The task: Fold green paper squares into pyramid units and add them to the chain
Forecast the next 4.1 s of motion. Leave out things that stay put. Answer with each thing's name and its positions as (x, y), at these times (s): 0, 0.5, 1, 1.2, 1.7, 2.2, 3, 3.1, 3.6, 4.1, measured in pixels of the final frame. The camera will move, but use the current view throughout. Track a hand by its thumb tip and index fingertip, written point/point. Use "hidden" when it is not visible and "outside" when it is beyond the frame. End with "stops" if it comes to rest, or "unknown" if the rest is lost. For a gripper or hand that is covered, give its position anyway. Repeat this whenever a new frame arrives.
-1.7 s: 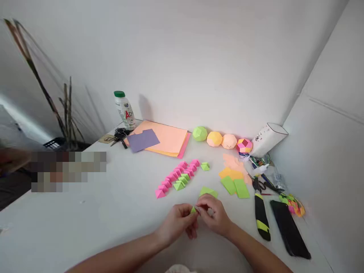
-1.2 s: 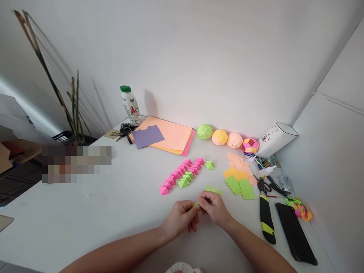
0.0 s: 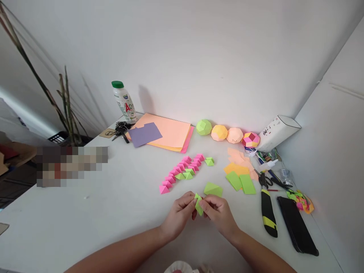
green folded paper unit: (197, 197) (199, 202) (199, 203) (199, 204) (198, 206) (195, 202) (198, 205) stops
green folded paper unit: (200, 206) (200, 209) (201, 212) (201, 213) (201, 214) (208, 208) (202, 212) stops
left hand: (198, 198)/(195, 217) (197, 205)/(193, 221) (198, 209)/(198, 221) (198, 209)/(199, 221) (198, 211)/(198, 222) (193, 201)/(193, 219) (195, 207)/(195, 223) (196, 208)/(195, 224) (196, 209)/(196, 219) (197, 212)/(196, 223)
right hand: (200, 201)/(204, 215) (200, 205)/(209, 215) (199, 206)/(202, 209) (199, 206)/(203, 211) (201, 205)/(200, 209) (208, 200)/(207, 204) (202, 204)/(204, 208) stops

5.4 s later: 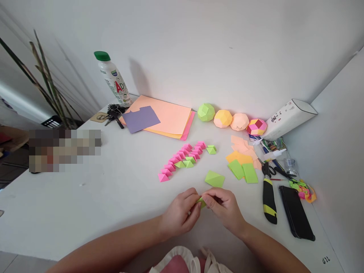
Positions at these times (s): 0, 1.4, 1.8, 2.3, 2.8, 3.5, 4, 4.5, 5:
green folded paper unit: (202, 201) (203, 210) (204, 210) (204, 208) (204, 207) (205, 207) (205, 207) (205, 207) (203, 202)
left hand: (200, 203)/(201, 212) (202, 202)/(202, 221) (204, 204)/(209, 219) (205, 203)/(212, 212) (206, 202)/(212, 203) (207, 204)/(205, 204) (208, 206)/(204, 203) (207, 205)/(202, 203) (206, 202)/(200, 198)
right hand: (204, 195)/(201, 202) (207, 215)/(203, 207) (208, 214)/(204, 206) (209, 215)/(206, 204) (208, 213)/(205, 204) (208, 214)/(205, 204) (208, 214)/(203, 204) (208, 212)/(204, 202) (208, 208)/(205, 199)

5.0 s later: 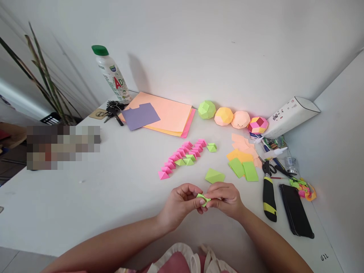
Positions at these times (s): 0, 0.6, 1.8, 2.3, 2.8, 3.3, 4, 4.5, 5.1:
left hand: (207, 200)/(201, 196) (206, 200)/(198, 193) (202, 197)/(206, 192) (203, 197)/(204, 197) (203, 198)/(204, 195) (196, 201)/(207, 195) (200, 199)/(205, 198) (200, 201)/(205, 198) (204, 199)/(203, 202)
right hand: (208, 206)/(205, 197) (207, 203)/(205, 196) (209, 195)/(203, 191) (209, 196)/(203, 193) (209, 196)/(203, 192) (207, 197)/(203, 190) (207, 197)/(203, 193) (208, 197)/(202, 193) (206, 196)/(202, 199)

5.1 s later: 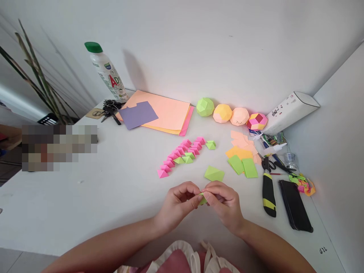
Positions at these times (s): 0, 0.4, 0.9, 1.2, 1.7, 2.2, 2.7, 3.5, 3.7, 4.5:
green folded paper unit: (203, 200) (203, 201) (203, 215) (205, 213) (205, 214) (204, 219) (203, 220) (202, 220) (202, 222) (203, 223)
left hand: (203, 196)/(202, 199) (202, 200)/(200, 203) (199, 213)/(207, 210) (197, 221)/(208, 225) (194, 224)/(202, 229) (195, 230)/(194, 243) (195, 229)/(197, 244) (197, 236)/(198, 237) (196, 239)/(198, 240) (196, 237)/(196, 241)
right hand: (206, 194)/(201, 196) (205, 203)/(202, 202) (211, 223)/(204, 223) (211, 225)/(205, 227) (216, 222)/(210, 217) (216, 225)/(213, 229) (216, 225)/(211, 229) (210, 222)/(207, 225) stops

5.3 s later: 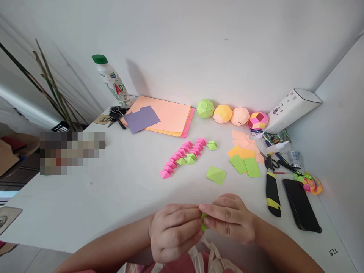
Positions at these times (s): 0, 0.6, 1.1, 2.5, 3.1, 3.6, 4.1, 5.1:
green folded paper unit: (203, 221) (205, 222) (205, 190) (201, 187) stops
left hand: (197, 234)/(196, 242) (194, 229)/(200, 232) (203, 190)/(201, 194) (186, 168)/(189, 171) (179, 157)/(183, 159) (182, 161)/(185, 164) (195, 173)/(195, 165) (183, 166)/(191, 166)
right hand: (211, 220)/(206, 224) (208, 217)/(205, 217) (205, 193)/(202, 181) (201, 187)/(201, 186) (200, 188)/(200, 188) stops

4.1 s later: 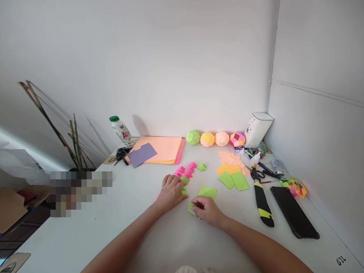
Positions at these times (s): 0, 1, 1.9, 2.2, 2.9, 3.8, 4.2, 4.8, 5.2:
green folded paper unit: (192, 208) (191, 208) (191, 208) (190, 209) (190, 208) (193, 204) (192, 205) (201, 179) (200, 170)
left hand: (186, 194)/(186, 186) (175, 188)/(182, 187) (183, 194)/(186, 182) (184, 193)/(185, 181) (190, 183)/(192, 169) (193, 199)/(191, 196) (192, 202)/(193, 203) (193, 204)/(195, 200) (196, 211)/(198, 214)
right hand: (191, 208)/(191, 209) (191, 209)/(191, 210) (192, 209)/(191, 210) (192, 210)/(190, 210) (192, 210)/(191, 211) (192, 209)/(192, 196) (193, 206)/(192, 202) (204, 180)/(203, 181) (203, 169)/(202, 170)

